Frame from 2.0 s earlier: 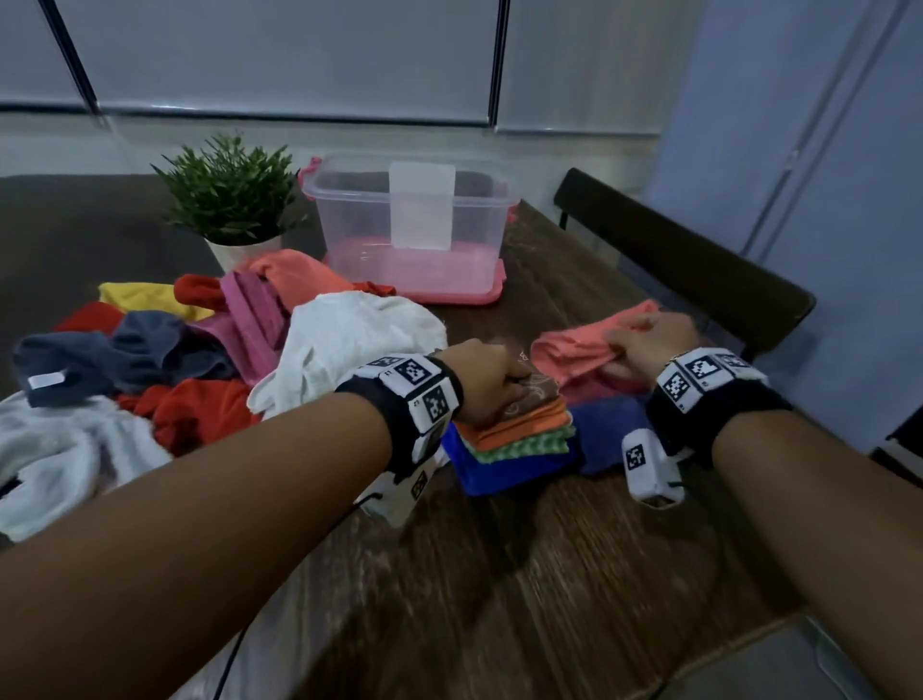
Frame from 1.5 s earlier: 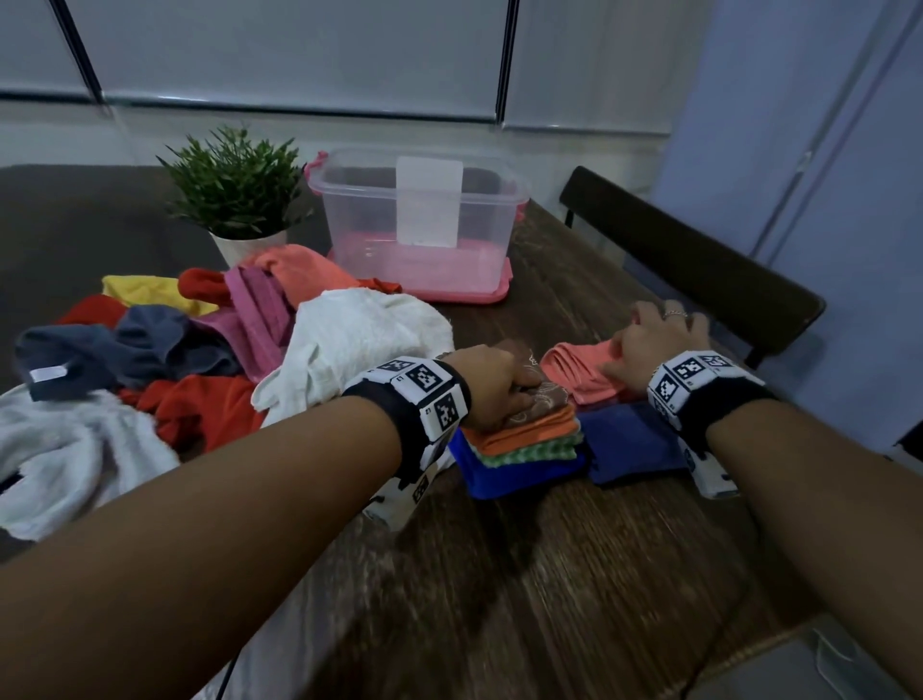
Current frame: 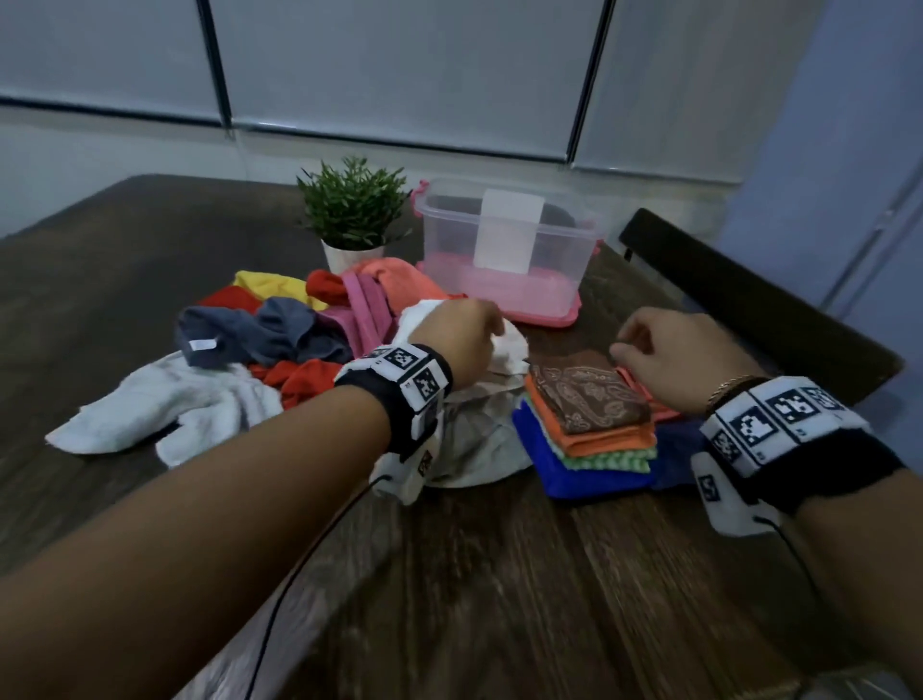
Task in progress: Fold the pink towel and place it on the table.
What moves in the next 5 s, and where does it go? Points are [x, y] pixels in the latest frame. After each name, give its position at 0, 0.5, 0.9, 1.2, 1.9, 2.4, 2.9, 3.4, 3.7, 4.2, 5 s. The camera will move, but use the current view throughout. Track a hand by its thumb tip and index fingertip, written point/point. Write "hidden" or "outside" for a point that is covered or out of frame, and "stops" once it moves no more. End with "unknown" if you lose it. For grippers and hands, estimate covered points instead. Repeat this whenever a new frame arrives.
rose pink towel: [362, 312] [362, 312] [404, 245] [394, 299] [387, 247] [431, 187] [453, 268] [475, 351] [442, 223] [413, 492] [424, 515]
gray-blue towel: [263, 333] [230, 331] [344, 314] [336, 362] [339, 428] stops
left hand: [485, 330]/[503, 332] [339, 339]/[354, 332] [370, 243]/[402, 240] [373, 285]/[390, 288] [374, 207]/[374, 203] [338, 152]/[338, 177] [322, 145]/[318, 133] [353, 135]/[338, 133] [317, 85]/[322, 87] [367, 550]/[375, 540] [300, 425]/[303, 424]
right hand: [606, 346]/[616, 346] [434, 399]/[440, 397] [394, 281]/[411, 202] [397, 304]/[399, 308] [453, 124]/[442, 121] [579, 26]/[571, 25] [580, 54]/[576, 78] [546, 93]/[540, 109] [589, 80]/[577, 86] [462, 489]/[467, 512] [544, 462]/[540, 452]

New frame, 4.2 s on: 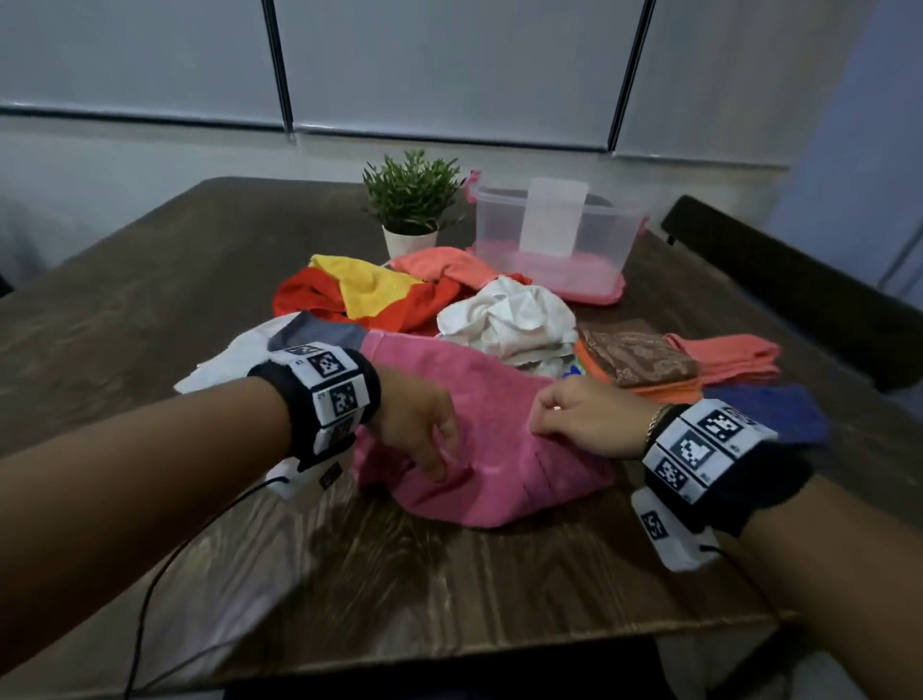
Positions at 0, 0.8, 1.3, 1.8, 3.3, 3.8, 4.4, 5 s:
rose pink towel: [483, 429] [489, 456] [469, 461] [482, 436] [522, 350] [547, 381] [536, 376] [534, 357]
left hand: [446, 474]/[451, 468] [380, 377]/[382, 377] [413, 424]/[356, 409] [382, 376]/[396, 375] [463, 229]/[481, 216] [482, 349]/[477, 334] [484, 302]/[478, 296] [489, 257]/[489, 243]
right hand: [526, 426]/[532, 443] [597, 411]/[593, 403] [473, 416]/[482, 390] [518, 402]/[521, 401] [563, 274]/[557, 274] [545, 287]/[541, 290] [552, 278]/[552, 284] [587, 257]/[572, 219]

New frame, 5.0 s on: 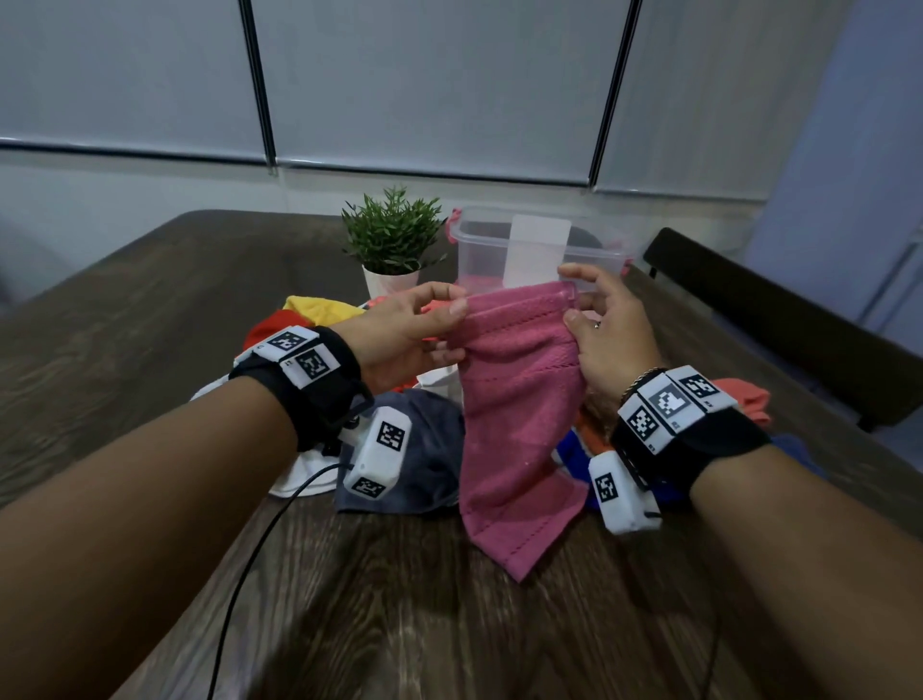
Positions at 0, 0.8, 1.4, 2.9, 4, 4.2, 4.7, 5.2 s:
rose pink towel: [516, 416] [510, 385] [494, 306] [524, 554] [510, 516] [504, 512] [535, 444] [485, 560]
left hand: [467, 314]/[467, 297] [452, 262]/[452, 259] [434, 163]/[440, 142] [469, 522]/[471, 530] [466, 460]/[459, 445] [477, 445]/[473, 421] [472, 427]/[471, 418] [455, 502]/[449, 493]
right hand: [570, 310]/[553, 273] [547, 266]/[561, 258] [557, 182]/[570, 180] [592, 519]/[578, 517] [497, 480]/[485, 443] [489, 478]/[489, 453] [560, 407]/[550, 350] [543, 520]/[561, 510]

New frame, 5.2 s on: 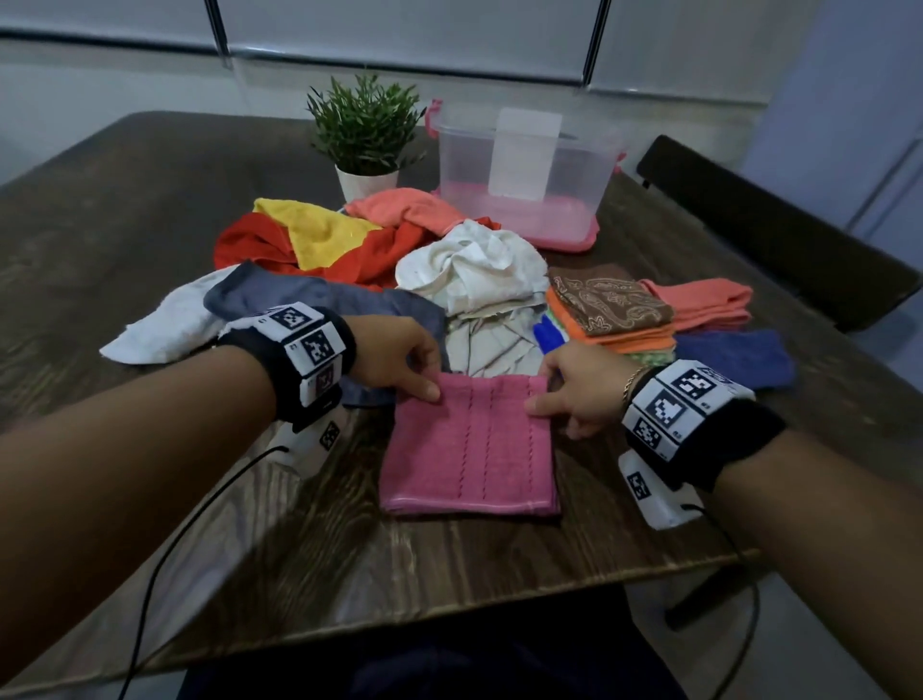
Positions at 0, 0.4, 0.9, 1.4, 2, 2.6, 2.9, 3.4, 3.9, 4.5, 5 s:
rose pink towel: [470, 445] [477, 429] [476, 443] [474, 457] [477, 393] [489, 363] [479, 409] [485, 466] [477, 360] [471, 429] [487, 435]
left hand: [440, 392]/[434, 385] [417, 380]/[395, 393] [416, 383]/[380, 396] [418, 399]/[389, 403] [488, 308]/[486, 289] [468, 296]/[456, 295] [450, 362]/[450, 347] [442, 460]/[450, 438] [455, 282]/[451, 286] [469, 367]/[465, 359] [467, 450]/[483, 434]
right hand: [526, 407]/[543, 399] [532, 372]/[528, 372] [531, 405]/[524, 383] [538, 445]/[533, 409] [463, 363]/[467, 295] [527, 316]/[522, 286] [539, 373]/[531, 355] [533, 468]/[530, 437] [510, 341]/[516, 297] [521, 504]/[500, 464] [535, 457]/[514, 441]

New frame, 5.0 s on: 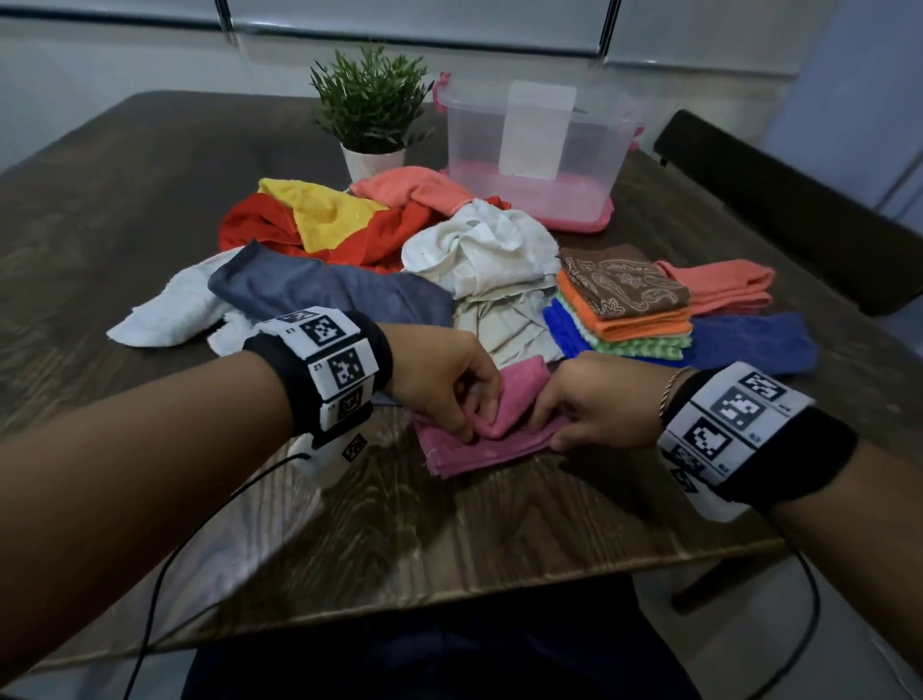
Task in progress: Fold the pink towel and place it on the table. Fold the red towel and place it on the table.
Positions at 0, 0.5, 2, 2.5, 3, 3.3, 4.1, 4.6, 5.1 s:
rose pink towel: [495, 421] [516, 433] [582, 268] [743, 178] [728, 250] [716, 259] [731, 249] [744, 241] [744, 241]
red towel: [387, 234] [387, 234] [387, 234] [387, 234] [387, 234] [387, 234] [413, 223] [418, 154] [431, 128]
left hand: [474, 437]/[490, 420] [489, 462]/[502, 421] [547, 304]/[533, 261] [681, 210]/[663, 180] [692, 267]/[682, 266] [693, 268]/[683, 270] [406, 235]/[395, 228] [389, 90]/[400, 95] [414, 95]/[408, 76]
right hand: [544, 444]/[522, 427] [549, 438]/[521, 384] [596, 251]/[586, 233] [760, 190]/[764, 180] [738, 254]/[742, 253] [681, 273]/[685, 278] [587, 188]/[585, 195] [474, 173]/[471, 132] [445, 116]/[456, 89]

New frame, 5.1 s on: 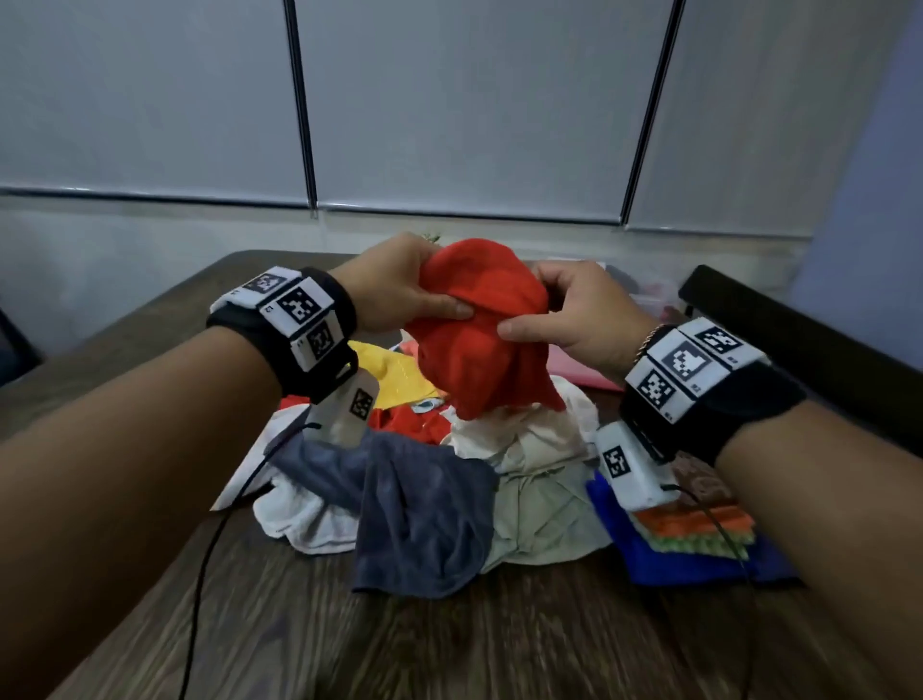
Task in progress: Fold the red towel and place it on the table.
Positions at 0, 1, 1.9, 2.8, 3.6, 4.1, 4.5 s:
red towel: [483, 329] [505, 367] [498, 455] [493, 458] [499, 414] [577, 347] [561, 324]
left hand: [471, 313]/[467, 298] [435, 288]/[427, 290] [413, 439]/[406, 440] [429, 409]/[380, 425] [497, 333]/[494, 313] [460, 325]/[447, 339] [440, 217]/[447, 225]
right hand: [498, 334]/[508, 308] [573, 280]/[590, 279] [557, 500]/[587, 485] [546, 418]/[534, 390] [467, 370]/[477, 325] [649, 224]/[654, 227] [676, 205]/[671, 221]

